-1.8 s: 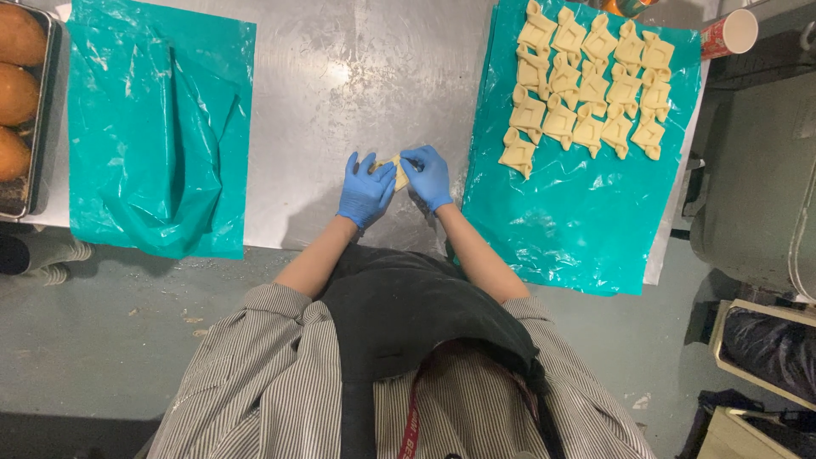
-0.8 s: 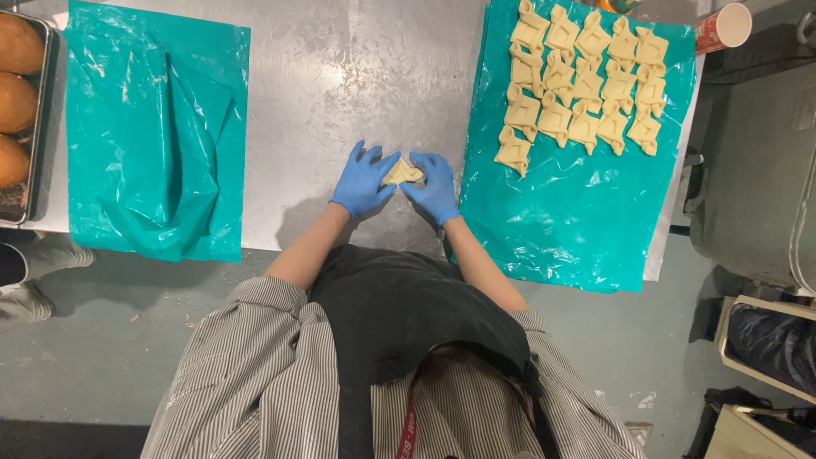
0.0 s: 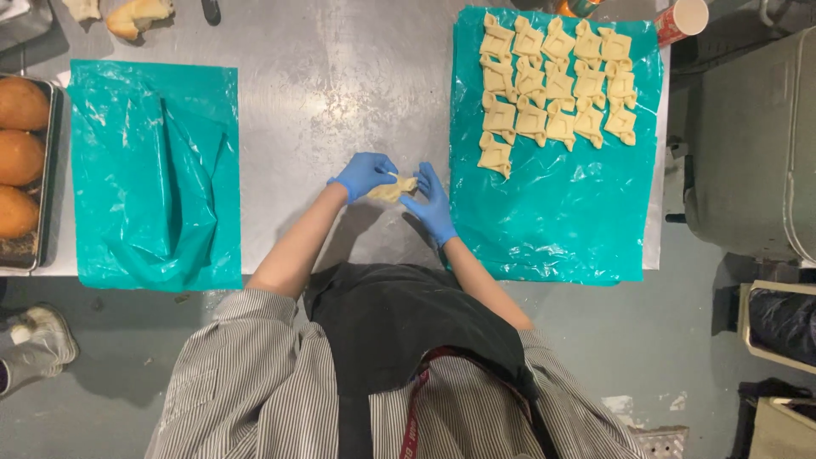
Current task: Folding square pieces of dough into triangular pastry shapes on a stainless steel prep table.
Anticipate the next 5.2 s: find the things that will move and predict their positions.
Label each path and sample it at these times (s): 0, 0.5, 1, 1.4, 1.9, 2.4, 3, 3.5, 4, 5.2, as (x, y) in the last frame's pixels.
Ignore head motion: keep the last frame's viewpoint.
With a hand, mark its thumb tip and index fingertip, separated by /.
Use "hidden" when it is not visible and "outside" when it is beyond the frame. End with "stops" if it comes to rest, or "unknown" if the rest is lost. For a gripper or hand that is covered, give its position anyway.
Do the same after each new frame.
folded dough pastry: (391, 190) (505, 174) (526, 169) (527, 160) (514, 162) stops
stack of dough triangles: hidden outside outside outside outside outside outside (276, 141) (286, 148) (286, 148)
left hand: (392, 180)/(393, 173) (411, 195)/(404, 167) (345, 196)/(343, 188) (325, 171)/(319, 165) (312, 163)/(285, 148) (317, 171)/(291, 155) (319, 176)/(293, 161) (327, 179)/(320, 176) (319, 173)/(316, 187) (327, 176)/(324, 189)
right hand: (402, 197)/(425, 163) (514, 174)/(510, 162) (530, 165)/(528, 159) (524, 163)/(551, 149) (387, 10)/outside outside outside (252, 136)/(265, 119) (329, 21)/outside outside

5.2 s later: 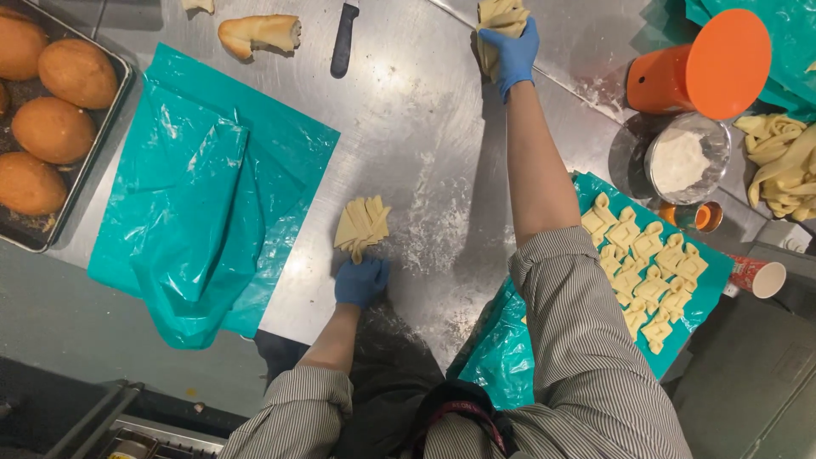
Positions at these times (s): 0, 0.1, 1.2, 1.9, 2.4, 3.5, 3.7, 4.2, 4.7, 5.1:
stack of dough triangles: (500, 31) (504, 39) (412, 330) (408, 208) (388, 249) stops
folded dough pastry: hidden hidden (375, 274) (314, 293) (362, 290) (395, 293) (403, 309) (394, 319) (388, 329) (389, 324)
left hand: (385, 263)/(376, 273) (387, 264)/(377, 275) (370, 264)/(376, 255) (313, 293)/(316, 274) (347, 294)/(351, 276) (393, 300)/(393, 285) (398, 320)/(398, 303) (382, 308)/(379, 293) (386, 309)/(389, 301) (369, 334)/(379, 330)
right hand: (484, 29)/(506, 12) (496, 33)/(507, 17) (405, 328)/(415, 296) (401, 204)/(420, 181) (428, 260)/(434, 250) (416, 315)/(420, 298) (401, 321)/(416, 302) (404, 323)/(415, 315) (404, 322)/(408, 314) (391, 340)/(390, 337)

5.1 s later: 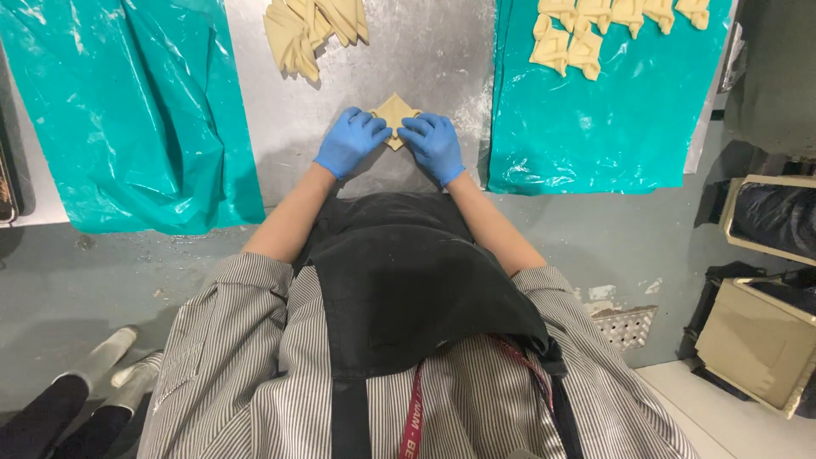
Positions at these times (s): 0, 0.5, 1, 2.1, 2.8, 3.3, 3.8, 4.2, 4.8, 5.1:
folded dough pastry: (394, 120) (396, 118) (399, 118) (399, 121) (399, 124) (400, 127) (389, 125) (450, 115) (609, 66) (597, 66)
left hand: (379, 142)/(387, 132) (387, 147)/(390, 135) (389, 147)/(392, 131) (392, 148)/(391, 125) (396, 144)/(396, 115) (390, 130)/(393, 102) (386, 113)/(385, 103) (446, 116)/(449, 104) (420, 104)/(424, 112) (417, 112)/(425, 113)
right hand: (405, 139)/(400, 130) (404, 146)/(395, 132) (399, 151)/(398, 140) (402, 104)/(400, 92) (400, 134)/(402, 106) (399, 152)/(401, 128) (420, 144)/(442, 111) (470, 127)/(454, 108) (619, 61)/(615, 54) (606, 60)/(603, 56)

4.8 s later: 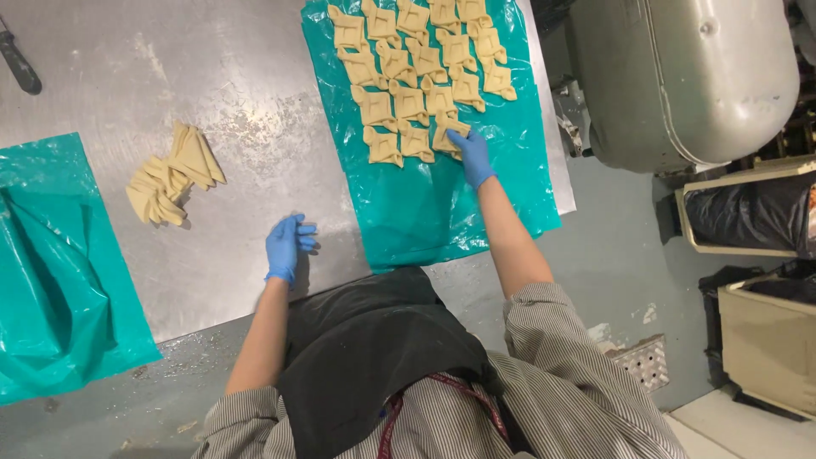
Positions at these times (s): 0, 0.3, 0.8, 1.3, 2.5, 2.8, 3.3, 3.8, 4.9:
folded dough pastry: (450, 135) (445, 136) (449, 135) (423, 136) stops
folded dough pastry: hidden hidden hidden hidden (184, 161) (211, 188) (251, 222) (264, 231) (249, 246)
left hand: (294, 216)/(305, 219) (295, 222)/(306, 220) (309, 223)/(319, 222) (261, 234)/(272, 241) (231, 234)/(247, 237) (201, 225)/(210, 213) (239, 219)/(249, 214) (247, 227)/(251, 222) (239, 263)/(242, 254)
right hand: (449, 131)/(448, 126) (444, 132)/(444, 129) (450, 131)/(474, 113) (233, 183)/(228, 165) (181, 167)/(180, 145) (211, 190)/(209, 164) (255, 226)/(265, 206) (277, 225)/(273, 218) (269, 254)/(257, 252)

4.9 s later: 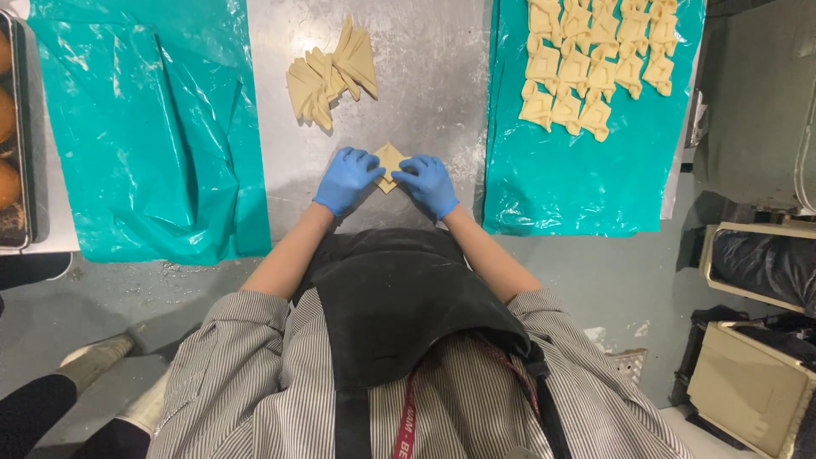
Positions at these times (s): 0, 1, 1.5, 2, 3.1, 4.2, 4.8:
left hand: (374, 181)/(382, 173) (385, 194)/(384, 181) (390, 191)/(387, 182) (389, 186)/(387, 176) (392, 161)/(390, 155) (392, 186)/(391, 174) (386, 188)/(391, 179)
right hand: (401, 182)/(393, 175) (399, 193)/(390, 179) (394, 191)/(395, 180) (394, 184)/(399, 178) (394, 162)/(398, 154) (393, 155)/(399, 147) (393, 150)/(403, 151)

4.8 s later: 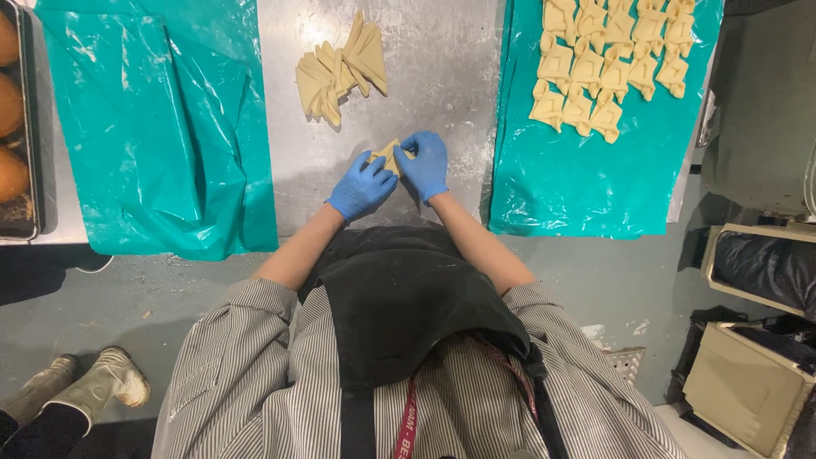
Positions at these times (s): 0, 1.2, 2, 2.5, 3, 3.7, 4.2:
folded dough pastry: (389, 158) (389, 160) (399, 167) (395, 168) (394, 160) (424, 151) (559, 126)
left hand: (388, 187)/(394, 178) (394, 190)/(389, 181) (390, 185)/(394, 143) (391, 183)/(395, 142) (389, 149)/(391, 117) (422, 151)/(427, 143) (482, 145)/(482, 125)
right hand: (396, 148)/(406, 149) (404, 171)/(400, 155) (398, 178)/(404, 142) (402, 170)/(400, 145) (404, 168)/(423, 135) (448, 155)/(437, 146) (565, 134)/(556, 131)

